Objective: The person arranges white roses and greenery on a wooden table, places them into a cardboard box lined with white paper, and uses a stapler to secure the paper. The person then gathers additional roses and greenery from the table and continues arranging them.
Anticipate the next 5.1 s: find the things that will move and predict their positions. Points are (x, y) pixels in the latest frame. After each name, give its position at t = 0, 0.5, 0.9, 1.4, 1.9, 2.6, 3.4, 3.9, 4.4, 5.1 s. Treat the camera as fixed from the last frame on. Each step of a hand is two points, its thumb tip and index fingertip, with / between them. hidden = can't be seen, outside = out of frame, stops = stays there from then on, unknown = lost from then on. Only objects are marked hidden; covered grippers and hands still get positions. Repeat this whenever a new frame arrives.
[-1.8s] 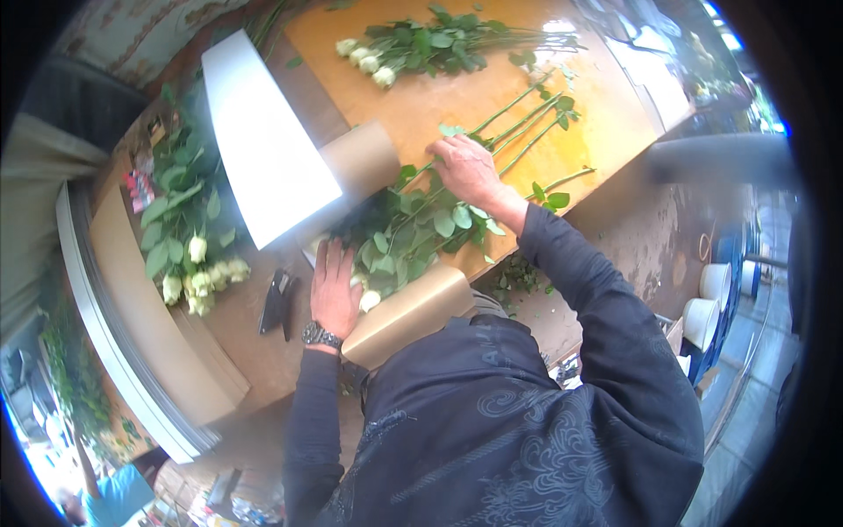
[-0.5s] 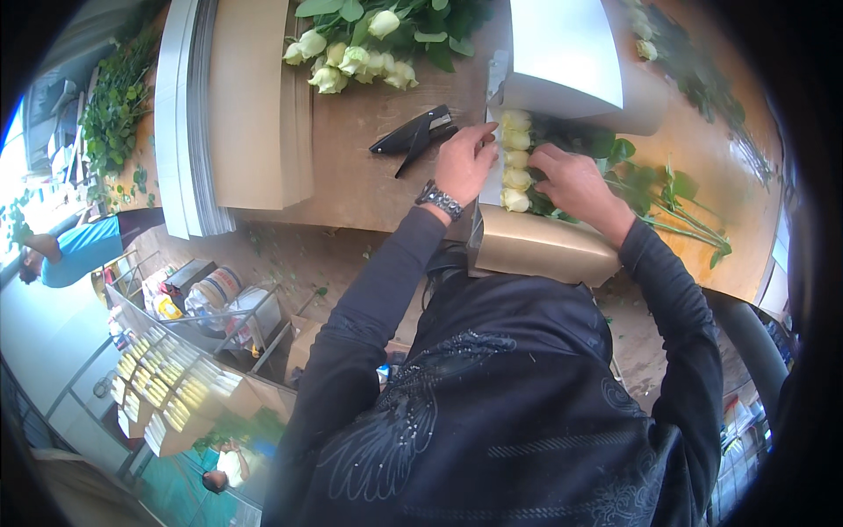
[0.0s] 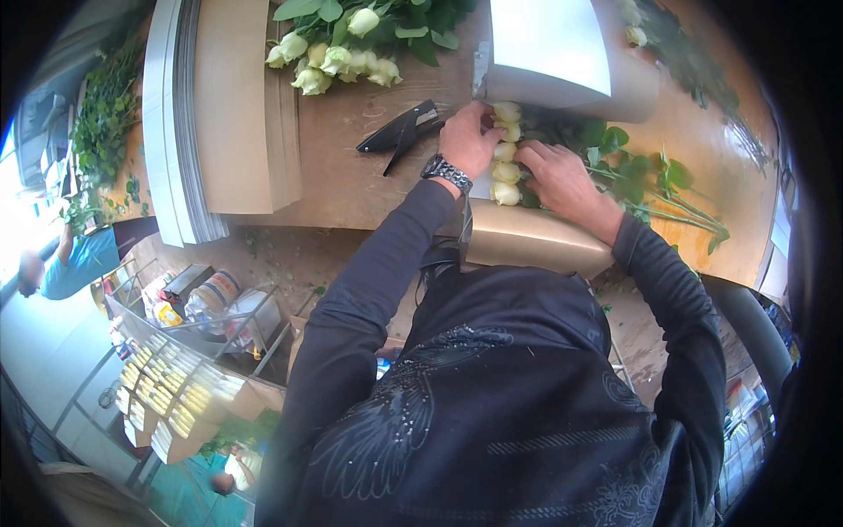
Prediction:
long white paper strip: (548, 42) (548, 42) (548, 42) (548, 42) (548, 42) (548, 42) (548, 29) (553, 37) (615, 69) (662, 257)
bunch of white roses with long leafy stems: (590, 173) (592, 171) (590, 173) (596, 167) (598, 168) (594, 177) (623, 188) stops
left hand: (502, 131)/(490, 115) (496, 132)/(487, 116) (488, 187)/(479, 164) (494, 186)/(487, 161) (502, 156)/(498, 139) (483, 122)/(476, 110) (504, 72)/(489, 67) (503, 94)/(495, 87) (478, 194)/(492, 177) (435, 143)/(426, 110)
right hand: (529, 182)/(525, 162) (524, 178)/(521, 158) (534, 203)/(537, 190) (525, 198)/(530, 185) (524, 139)/(519, 113) (554, 133)/(549, 111) (538, 174)/(528, 149) (540, 191)/(520, 154) (610, 125)/(603, 107) (532, 195)/(499, 135)

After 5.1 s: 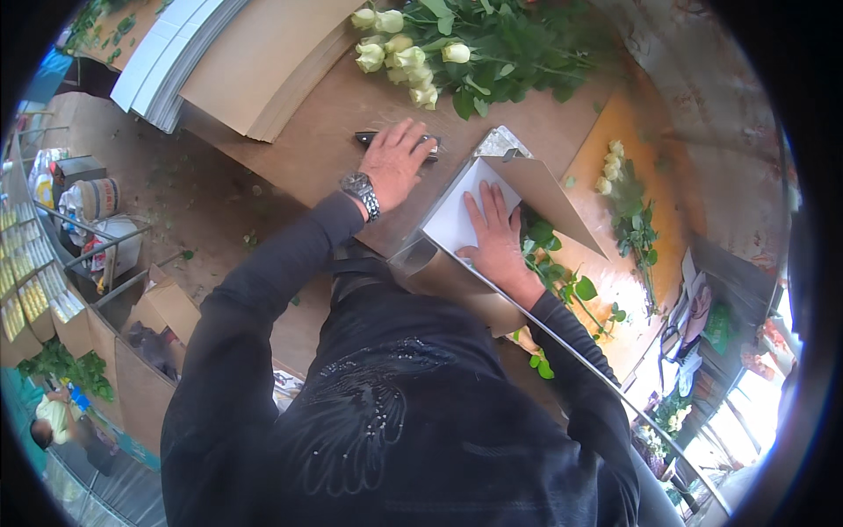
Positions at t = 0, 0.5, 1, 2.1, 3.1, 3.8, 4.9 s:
long white paper strip: (553, 340) (533, 368) (527, 381) (634, 214) (276, 260) (276, 260) (632, 358)
black plier stapler: (396, 144) (405, 157) (406, 211) (396, 233) (328, 186) (367, 172) (375, 183)
small bunch of white roses with leaves: (630, 213) (630, 213) (630, 213) hidden (619, 210) (663, 279) (580, 312)
left hand: (414, 172)/(430, 143) (408, 161)/(412, 160) (377, 217)/(411, 195) (375, 218)/(378, 206) (303, 203)/(310, 172) (344, 189)/(339, 157) (486, 247)/(493, 258)
right hand: (462, 255)/(468, 195) (459, 258)/(462, 203) (459, 258)/(461, 203) (625, 226)/(619, 218) (615, 200)/(620, 190) (672, 282)/(673, 271) (574, 301)/(572, 284)

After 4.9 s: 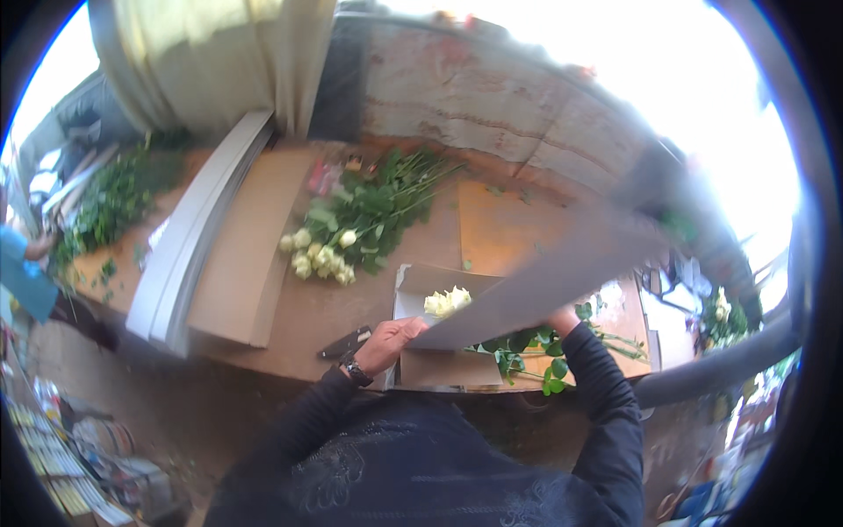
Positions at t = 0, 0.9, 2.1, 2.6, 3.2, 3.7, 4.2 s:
long white paper strip: (527, 292) (509, 387) (525, 374) stops
small bunch of white roses with leaves: (533, 327) (461, 315) stops
left hand: (417, 322)/(430, 330) (403, 338)/(410, 335) (417, 358)/(421, 348) (421, 345)/(426, 340) (443, 359)/(440, 340) (419, 356)/(407, 340) (417, 352)/(417, 336)
right hand: (517, 321)/(510, 315) (442, 342)/(435, 329) (451, 336)/(450, 326) (457, 353)/(447, 339) (473, 326)/(473, 314) (444, 342)/(446, 335) (449, 352)/(445, 348)

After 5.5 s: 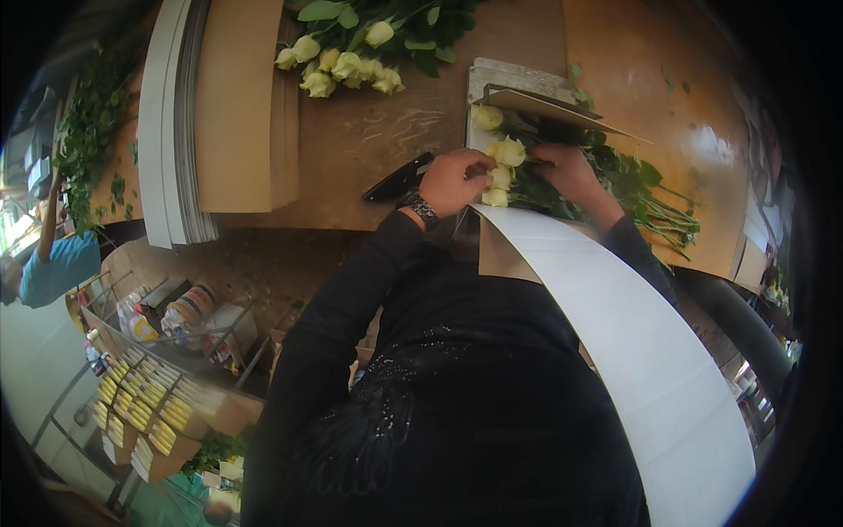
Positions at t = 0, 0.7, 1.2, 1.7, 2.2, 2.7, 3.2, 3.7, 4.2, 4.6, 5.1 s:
single white rose: hidden hidden hidden hidden hidden hidden hidden (495, 197) (498, 197) (515, 202) (564, 219)
left hand: (489, 185)/(489, 164) (498, 174)/(499, 131) (493, 168)/(514, 143) (495, 169)/(512, 147) (471, 169)/(468, 140) (486, 196)/(473, 175) (489, 197)/(478, 172) (491, 178)/(490, 158) (502, 181)/(491, 158) stops
right hand: (536, 171)/(530, 155) (531, 149)/(527, 141) (531, 134)/(522, 120) (548, 141)/(534, 126) (530, 148)/(524, 117) (527, 166)/(519, 117) (520, 178)/(512, 113) (536, 202)/(528, 183) (539, 202)/(530, 191) (553, 207)/(541, 197) (601, 234)/(595, 218)

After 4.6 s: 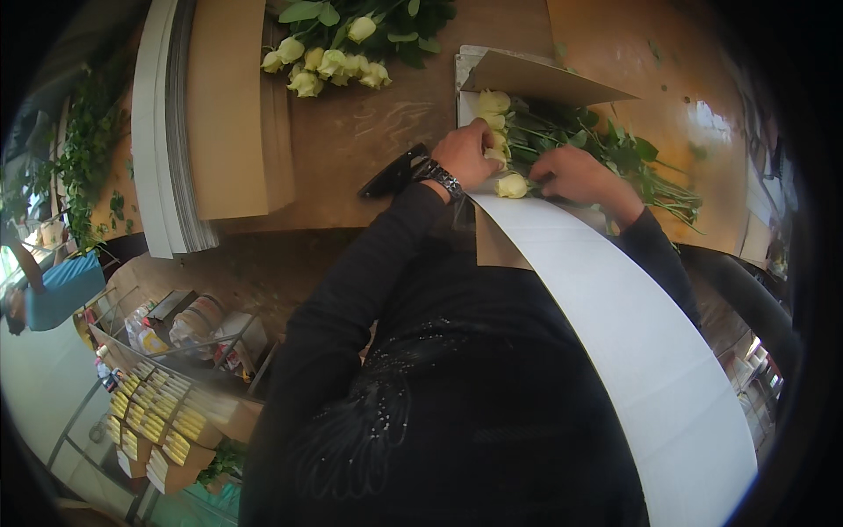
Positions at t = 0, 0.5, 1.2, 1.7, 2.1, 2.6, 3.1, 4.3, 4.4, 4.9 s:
single white rose: (512, 187) (562, 199) (574, 164) (496, 182) stops
left hand: (499, 164)/(485, 142) (499, 164)/(485, 142) (501, 164)/(486, 144) (497, 164)/(484, 144) (479, 163)/(470, 152) (486, 166)/(491, 160) (488, 175)/(493, 169) (480, 181)/(495, 173) stops
right hand: (551, 189)/(538, 180) (601, 213)/(594, 197) (621, 188)/(616, 176) (531, 181)/(528, 176) (537, 185)/(533, 175) (527, 185)/(525, 179) (524, 176)/(526, 176) (523, 184)/(522, 179) (519, 183)/(521, 179) (521, 183)/(516, 168)

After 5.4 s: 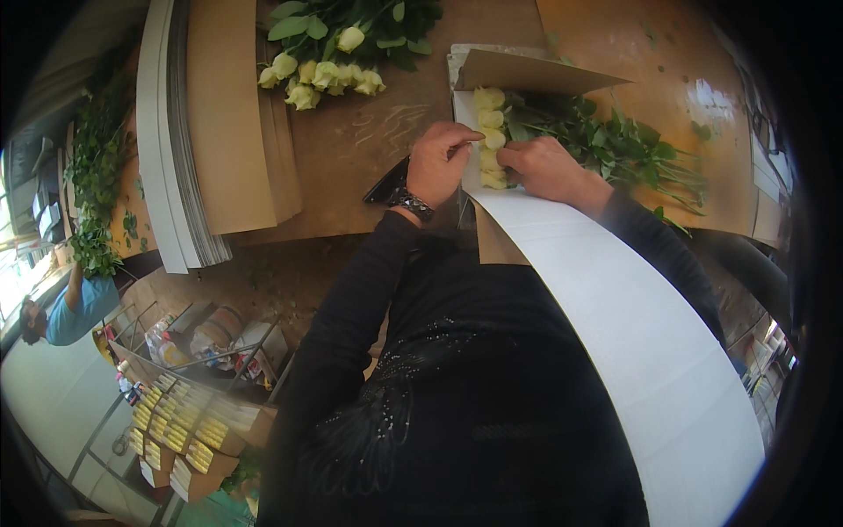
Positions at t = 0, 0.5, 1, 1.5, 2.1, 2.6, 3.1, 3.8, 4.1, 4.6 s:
long white paper strip: (634, 318) (634, 318) (634, 318) (634, 318) (634, 318) (634, 318) (630, 190) (598, 76) (592, 71) (578, 55)
small bunch of white roses with leaves: (574, 145) (574, 144) (574, 141) (572, 145) (574, 146) (574, 148) (573, 144) (612, 156) stops
left hand: (466, 148)/(476, 135) (475, 150)/(479, 130) (499, 172)/(493, 148) (496, 175)/(494, 153) (495, 174)/(495, 154) (496, 173)/(496, 154) (495, 173)/(499, 147) (486, 162)/(503, 137) (476, 156)/(479, 129) (501, 176)/(516, 146)
right hand: (517, 173)/(516, 166) (522, 177)/(518, 167) (521, 166)/(518, 158) (512, 129)/(507, 111) (509, 123)/(504, 109) (509, 122)/(503, 110) (559, 171)/(536, 134) (557, 108)/(558, 97) (540, 93)/(551, 81) (538, 117)/(552, 113)

